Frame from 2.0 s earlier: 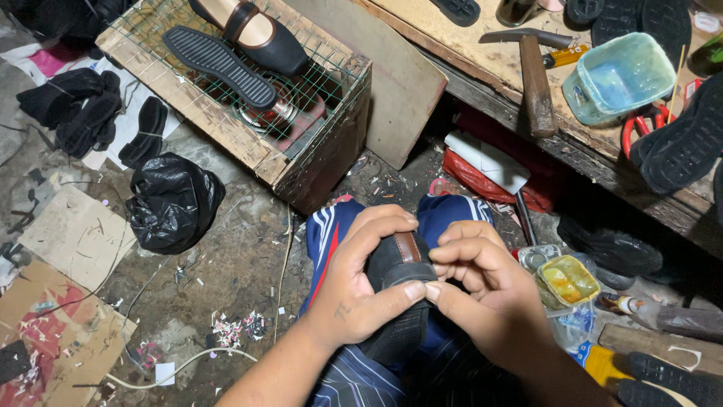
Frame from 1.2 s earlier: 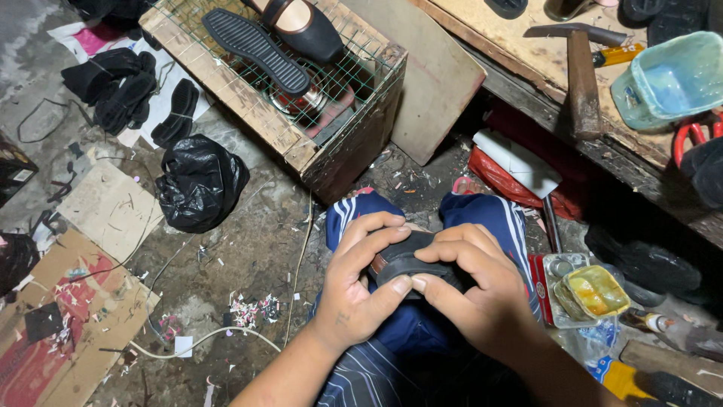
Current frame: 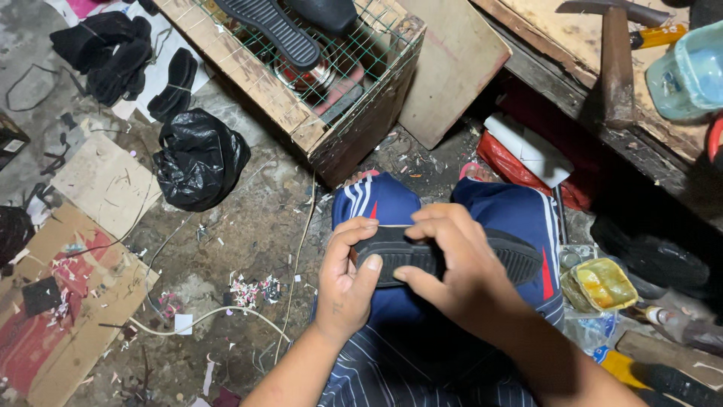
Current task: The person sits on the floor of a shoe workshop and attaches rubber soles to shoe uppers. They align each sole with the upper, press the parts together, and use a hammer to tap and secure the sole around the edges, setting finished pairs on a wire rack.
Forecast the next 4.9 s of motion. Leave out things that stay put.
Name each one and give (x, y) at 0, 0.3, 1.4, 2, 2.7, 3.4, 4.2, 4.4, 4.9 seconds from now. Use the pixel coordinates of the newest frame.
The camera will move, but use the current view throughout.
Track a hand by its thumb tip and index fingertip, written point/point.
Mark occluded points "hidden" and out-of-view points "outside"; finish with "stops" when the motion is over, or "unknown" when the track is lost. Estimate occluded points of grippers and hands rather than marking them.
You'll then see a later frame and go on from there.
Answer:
left hand: (378, 261)/(373, 232) (378, 259)/(375, 230) (424, 263)/(420, 237) (426, 256)/(417, 249) (431, 255)/(423, 241) (425, 264)/(419, 250) (409, 271)/(405, 235) (392, 274)/(382, 226) (396, 265)/(398, 239)
right hand: (408, 276)/(418, 236) (445, 271)/(453, 236) (443, 263)/(452, 239) (442, 257)/(453, 250) (441, 254)/(453, 249) (437, 271)/(433, 247) (431, 270)/(431, 259) (434, 265)/(433, 247) (430, 263)/(433, 246)

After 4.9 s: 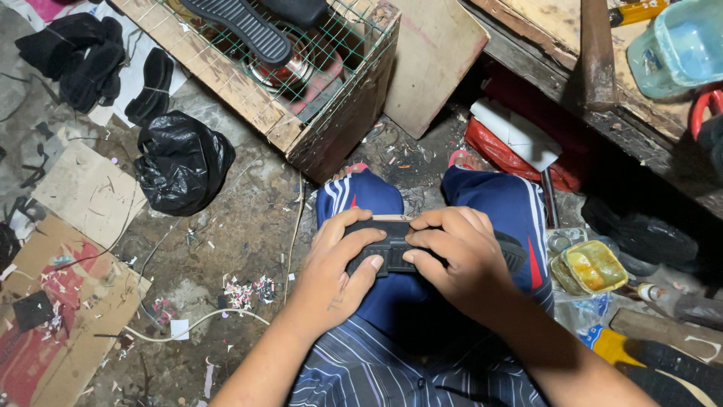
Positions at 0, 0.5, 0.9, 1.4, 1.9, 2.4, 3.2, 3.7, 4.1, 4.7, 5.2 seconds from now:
black shoe with brown strap and ribbed rubber sole: (420, 248) (420, 246) (420, 250) (431, 245) (406, 237) (424, 258) (425, 256) (424, 255) (425, 251) (428, 252) (424, 261)
left hand: (376, 263)/(377, 237) (375, 261)/(377, 237) (378, 269)/(368, 222) (369, 239)/(363, 211) (436, 341)/(440, 322) (414, 281)/(411, 248) (420, 266)/(413, 253) (424, 265)/(422, 249) (424, 259)/(434, 238) (424, 261)/(443, 241) (441, 286)/(441, 249)
right hand: (410, 259)/(413, 242) (409, 257)/(415, 231) (402, 263)/(405, 236) (394, 337)/(398, 282) (486, 285)/(464, 212) (453, 287)/(451, 241) (443, 269)/(454, 254) (443, 264)/(453, 254) (442, 256)/(454, 246) (441, 254)/(453, 245) (444, 272)/(462, 244)

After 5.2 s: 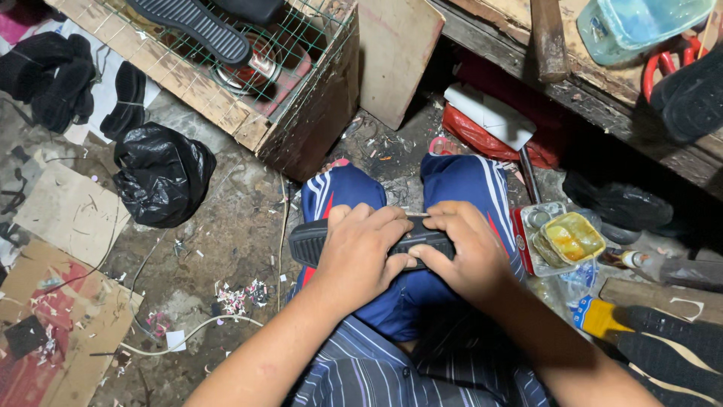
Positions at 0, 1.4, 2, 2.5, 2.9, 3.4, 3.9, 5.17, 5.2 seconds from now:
black shoe with brown strap and ribbed rubber sole: (395, 242) (395, 246) (386, 239) (377, 243) (378, 245) (366, 243) (366, 250) (367, 259) (367, 259)
left hand: (413, 265)/(410, 229) (415, 251)/(410, 238) (360, 253)/(360, 218) (366, 245)/(356, 233) (368, 249)/(358, 224) (341, 246)/(333, 224) (341, 249)/(325, 226) (356, 268)/(345, 232) (357, 267)/(345, 231)
right hand: (417, 252)/(431, 222) (436, 253)/(451, 230) (422, 256)/(420, 226) (389, 251)/(398, 239) (389, 253)/(394, 224) (375, 254)/(373, 223) (362, 249)/(366, 219) (374, 270)/(389, 234) (375, 269)/(389, 231)

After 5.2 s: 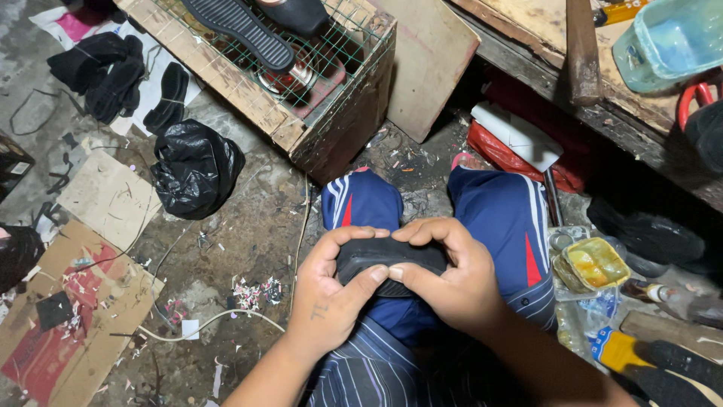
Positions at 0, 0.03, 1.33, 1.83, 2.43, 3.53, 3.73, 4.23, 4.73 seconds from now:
black shoe with brown strap and ribbed rubber sole: (391, 262) (391, 263) (425, 239) (438, 230) (439, 232) (429, 241) (429, 239) (367, 239) (320, 236)
left hand: (381, 270)/(372, 235) (381, 269)/(373, 233) (398, 272)/(440, 211) (471, 249)/(469, 204) (474, 253)/(472, 212) (464, 257)/(453, 213) (442, 261)/(424, 213) (377, 258)/(355, 199) (322, 247)/(298, 202)
right hand: (396, 274)/(414, 240) (398, 273)/(414, 238) (475, 243)/(486, 215) (480, 242)/(489, 232) (494, 242)/(499, 230) (481, 248)/(495, 229) (461, 259)/(480, 225) (395, 250)/(405, 224) (349, 243)/(348, 215)

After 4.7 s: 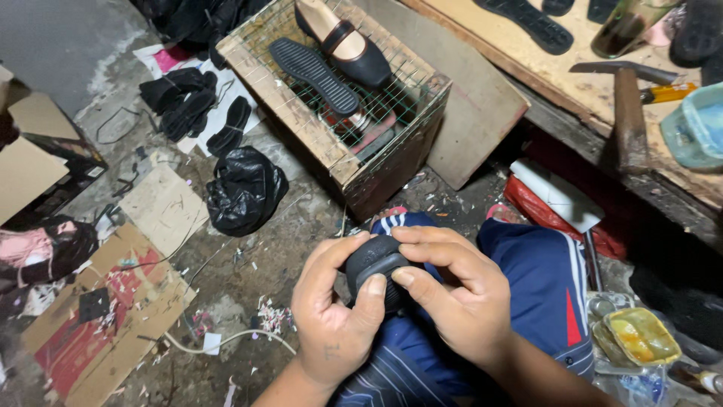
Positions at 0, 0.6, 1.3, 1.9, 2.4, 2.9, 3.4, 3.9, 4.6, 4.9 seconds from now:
black shoe with brown strap and ribbed rubber sole: (380, 269) (350, 289) (336, 294) (378, 284) (472, 247) (493, 261) (476, 261) stops
cobbler's hammer with wooden handle: (629, 113) (629, 113) (629, 113) (629, 113) (629, 113) (629, 109) (626, 97) (683, 354) outside outside
left hand: (381, 279)/(365, 236) (345, 302)/(345, 260) (328, 312)/(317, 272) (376, 313)/(357, 257) (445, 296)/(439, 217) (455, 271)/(475, 220) (426, 258)/(416, 229) (429, 248)/(416, 226) stops
right hand: (403, 279)/(407, 253) (373, 307)/(378, 280) (348, 317)/(347, 275) (393, 313)/(387, 261) (559, 245)/(558, 221) (583, 172)/(637, 144) (605, 146)/(640, 145) (576, 329)/(568, 317) (635, 351)/(644, 329) (657, 360)/(666, 344)

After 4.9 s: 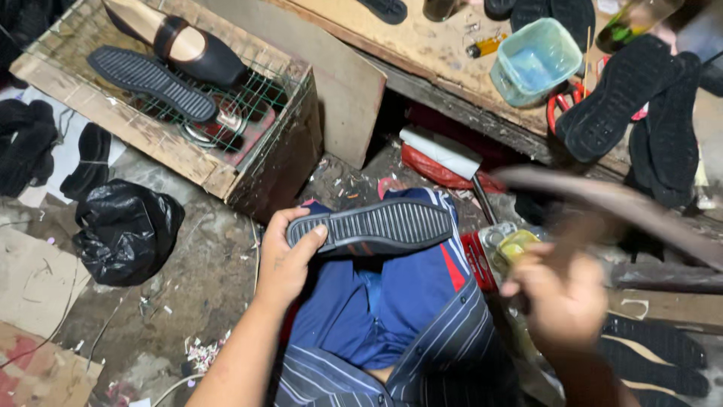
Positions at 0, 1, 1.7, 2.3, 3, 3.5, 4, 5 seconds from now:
black shoe with brown strap and ribbed rubber sole: (371, 230) (363, 233) (327, 286) (324, 283) (328, 280) (329, 283) (324, 277) (318, 307)
cobbler's hammer with wooden handle: (571, 235) (483, 251) (402, 270) (394, 262) (388, 242) (406, 240) (403, 238) (426, 302)
left hand: (322, 232)/(311, 216) (325, 267)/(314, 215) (304, 241)/(306, 217) (311, 239)/(311, 220) (325, 238)/(321, 223) (319, 238)/(321, 223) (323, 264)/(319, 226) (334, 345)/(331, 270)
right hand: (521, 270)/(527, 254) (458, 246)/(454, 237) (381, 262)/(387, 278) (368, 264)/(372, 271) (356, 256)/(366, 253) (381, 242)/(387, 240) (376, 254)/(388, 247) (385, 330)/(418, 312)

